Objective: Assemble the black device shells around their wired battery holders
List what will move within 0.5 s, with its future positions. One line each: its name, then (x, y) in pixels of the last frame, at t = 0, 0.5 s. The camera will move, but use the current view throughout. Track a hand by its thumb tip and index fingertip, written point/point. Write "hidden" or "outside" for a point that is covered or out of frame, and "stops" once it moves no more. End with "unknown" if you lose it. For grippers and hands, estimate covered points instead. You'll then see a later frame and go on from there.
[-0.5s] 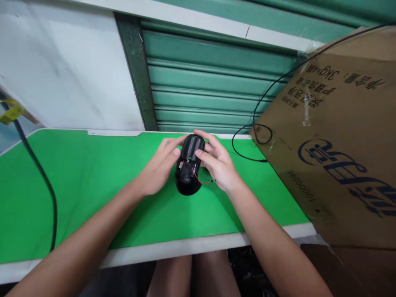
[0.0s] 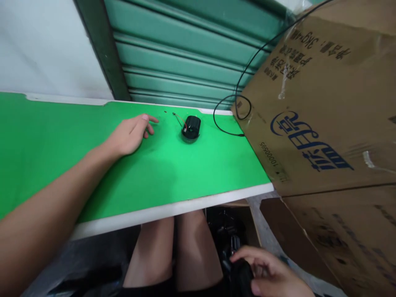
left hand: (149, 113)/(157, 125) (197, 139)/(180, 118)
right hand: (251, 288)/(229, 261) (240, 250)/(238, 246)

